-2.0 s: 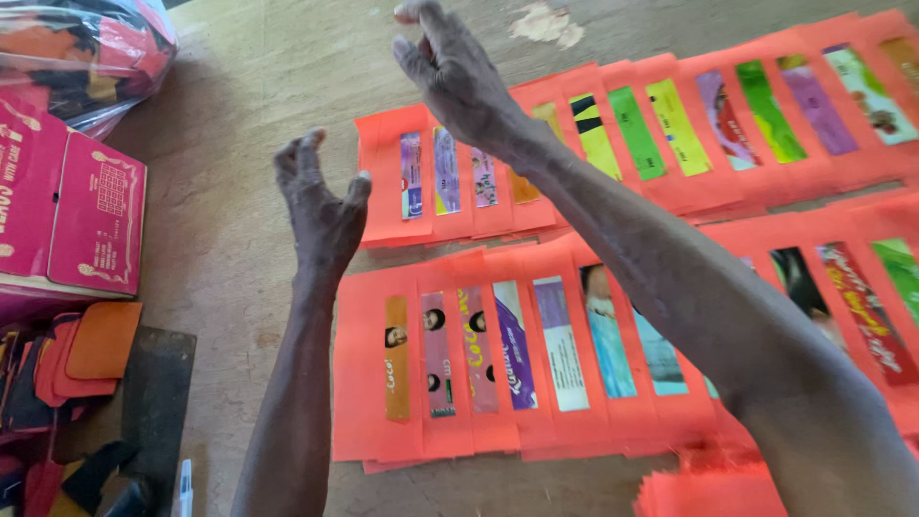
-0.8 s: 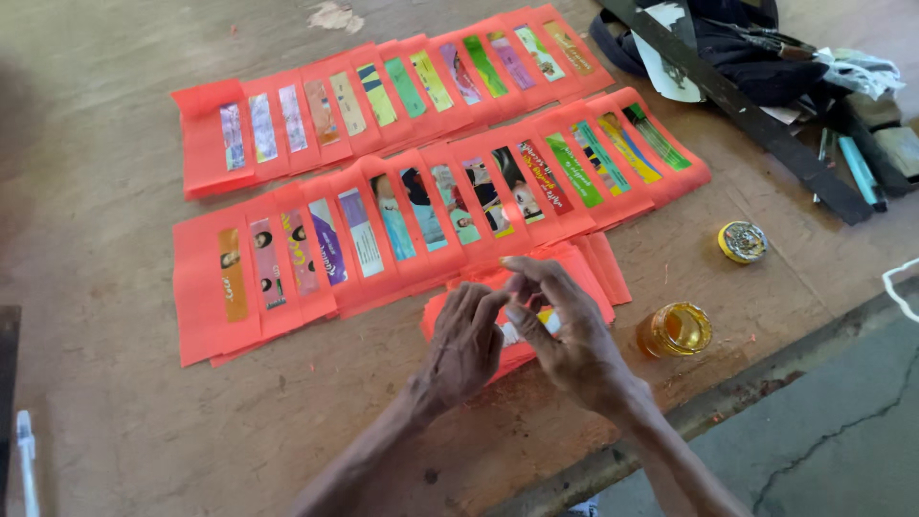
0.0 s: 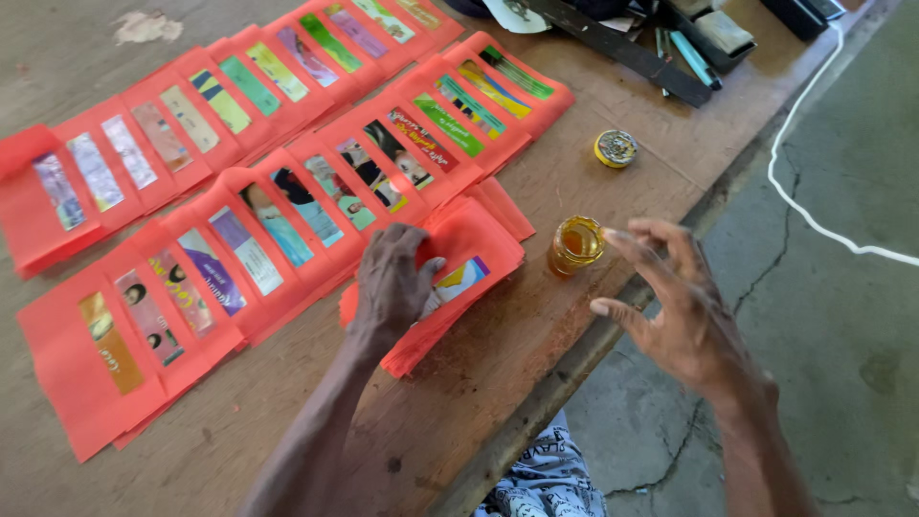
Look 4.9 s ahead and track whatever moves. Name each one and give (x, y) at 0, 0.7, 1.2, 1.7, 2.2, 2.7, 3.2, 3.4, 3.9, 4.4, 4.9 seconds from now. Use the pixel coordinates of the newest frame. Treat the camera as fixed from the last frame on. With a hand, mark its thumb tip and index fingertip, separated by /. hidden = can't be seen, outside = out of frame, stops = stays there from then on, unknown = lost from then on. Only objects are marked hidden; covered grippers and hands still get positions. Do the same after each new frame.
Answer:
red fabric piece with a yellow, purple and white picture strip: (445, 280) (447, 274) (443, 276) (439, 274) (440, 282) (437, 306) (436, 342) (465, 348) (533, 370) (534, 350) (529, 344)
left hand: (440, 261)/(425, 237) (432, 255)/(431, 245) (437, 273)/(440, 252) (432, 275)/(429, 259) (453, 269)/(458, 254) (412, 316)/(435, 294) (450, 312)/(440, 265) (489, 332)/(505, 315) (537, 380)/(554, 328) (525, 352)/(553, 291) (520, 346)/(558, 281)
right hand: (595, 314)/(606, 235) (591, 294)/(577, 231) (549, 311)/(535, 239) (543, 283)/(534, 208) (458, 188)/(455, 165) (446, 210)/(458, 206) (499, 236)/(487, 182) (583, 265)/(568, 210) (594, 288)/(583, 245) (613, 288)/(603, 235) (604, 377)/(602, 293)

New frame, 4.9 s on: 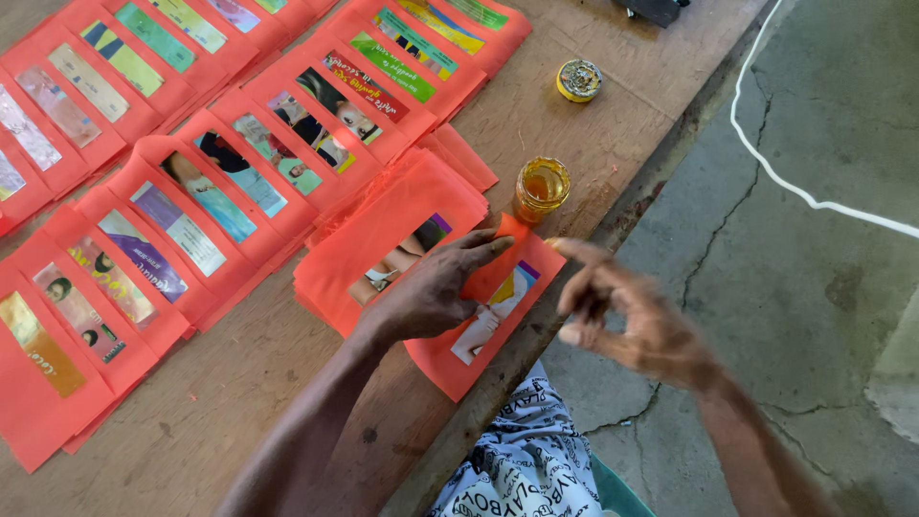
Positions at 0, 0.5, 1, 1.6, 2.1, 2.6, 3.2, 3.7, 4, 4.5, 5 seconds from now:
red fabric piece with a yellow, purple and white picture strip: (485, 307) (485, 306) (486, 304) (484, 307) (483, 305) (484, 301) (481, 303) (474, 306) (455, 161) outside outside
left hand: (477, 310)/(512, 236) (475, 312)/(508, 238) (460, 298)/(494, 248) (468, 307)/(493, 248) (466, 306)/(492, 248) (464, 303)/(492, 245) (450, 293)/(489, 248) (457, 308)/(498, 256) (435, 204)/(448, 87) outside outside
right hand: (563, 334)/(557, 246) (541, 369)/(531, 275) (516, 428)/(467, 338) (546, 362)/(534, 262) (538, 364)/(503, 267) (536, 386)/(488, 306) (533, 386)/(485, 318) (509, 414)/(467, 352) (558, 208)/(606, 80) outside outside

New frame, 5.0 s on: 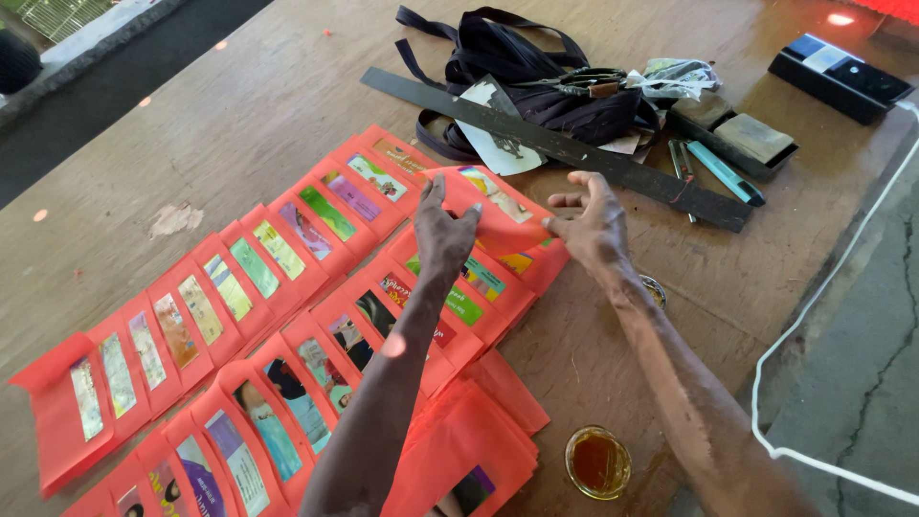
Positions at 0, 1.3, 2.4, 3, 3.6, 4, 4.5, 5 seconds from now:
red fabric piece with a yellow, purple and white picture strip: (495, 210) (515, 214) (522, 247) stops
red fabric piece with a dark portrait strip with purple end: (452, 474) (452, 474) (452, 474) (460, 446) (453, 477) (436, 480) (353, 501) outside
left hand: (477, 208)/(437, 178) (489, 209)/(456, 181) (505, 367)/(517, 322) (446, 504)/(433, 477) outside outside outside outside
right hand: (543, 223)/(573, 177) (583, 211)/(600, 171) (573, 323)/(570, 269) outside/(583, 485) outside/(492, 505) outside/(487, 480) outside/(498, 514) outside

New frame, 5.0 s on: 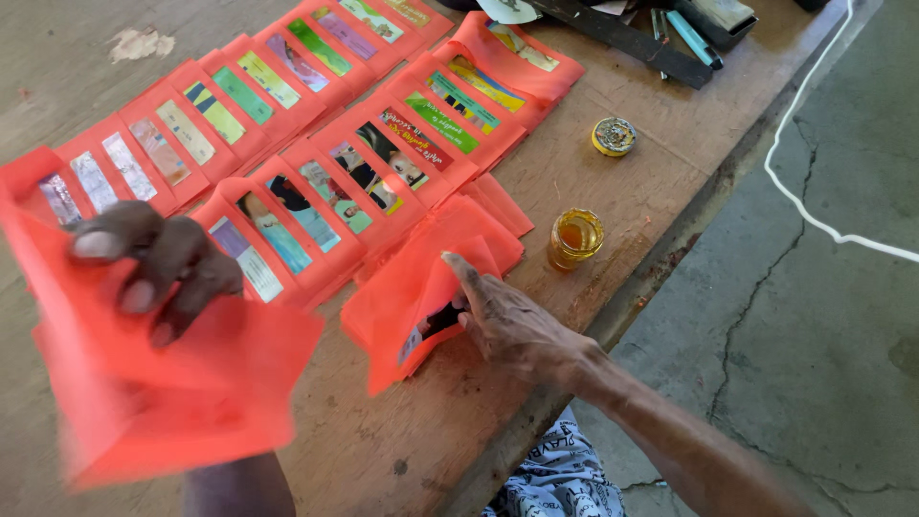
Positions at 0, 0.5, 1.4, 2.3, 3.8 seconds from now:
red fabric piece with a dark portrait strip with purple end: (165, 352) (482, 327) (518, 347) (513, 357) (515, 355)
left hand: (162, 298)/(155, 240) (471, 336)/(489, 258) (525, 355)/(548, 293) (509, 346)/(529, 297) (502, 351)/(522, 302)
right hand: (465, 320)/(451, 259) (593, 298)/(575, 227) (600, 286)/(591, 243) (574, 412)/(568, 317) (579, 430)/(539, 351)

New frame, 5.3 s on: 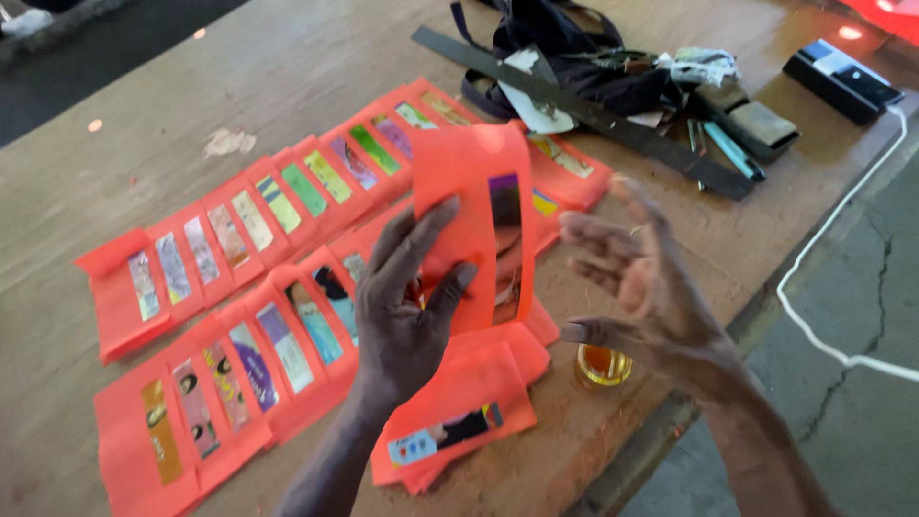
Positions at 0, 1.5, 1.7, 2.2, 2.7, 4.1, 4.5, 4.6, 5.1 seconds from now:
red fabric piece with a dark portrait strip with purple end: (474, 230) (509, 163) (508, 165) (521, 182) stops
red fabric piece with a black and light blue picture strip: (451, 414) (451, 414) (451, 414) (451, 414) (451, 414) (454, 398) (425, 378) (415, 373) (469, 415)
left hand: (470, 274)/(448, 203) (498, 174)/(464, 138) (500, 173)/(465, 140) (507, 166)/(471, 107) (478, 354)/(473, 316) (409, 397)/(421, 380) (344, 423)/(348, 408) (335, 423)/(329, 393) (462, 448)/(473, 406)
right hand: (572, 329)/(617, 177) (572, 157)/(579, 114) (569, 163)/(570, 126) (540, 166)/(541, 121) (519, 335)/(518, 284) (483, 412)/(484, 346) (503, 407)/(496, 348) (490, 427)/(492, 360) (615, 418)/(596, 362)

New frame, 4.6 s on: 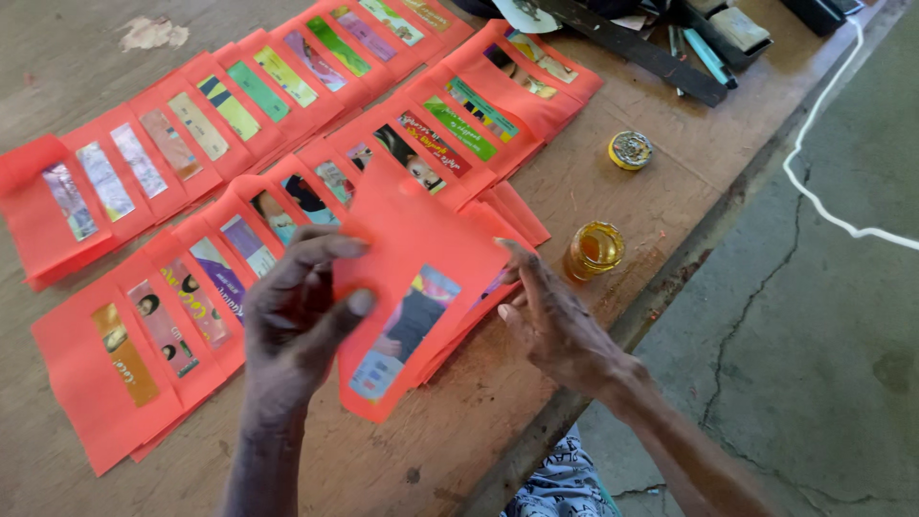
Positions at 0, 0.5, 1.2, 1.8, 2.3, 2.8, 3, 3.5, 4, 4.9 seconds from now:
red fabric piece with a black and light blue picture strip: (409, 287) (463, 327) (523, 372) (521, 366) (522, 363) (524, 370) stops
left hand: (369, 299)/(362, 268) (486, 328)/(494, 289) (532, 373)/(539, 327) (530, 367)/(537, 327) (525, 365)/(537, 324) (525, 373)/(534, 331) (525, 370)/(532, 328) (512, 363)/(526, 324) stops
right hand: (503, 315)/(503, 254) (618, 299)/(599, 252) (623, 298)/(611, 250) (579, 435)/(577, 332) (568, 443)/(568, 342) (570, 447)/(575, 340) (558, 464)/(544, 363) (548, 482)/(511, 400) (537, 491)/(500, 410) (601, 432)/(560, 337)

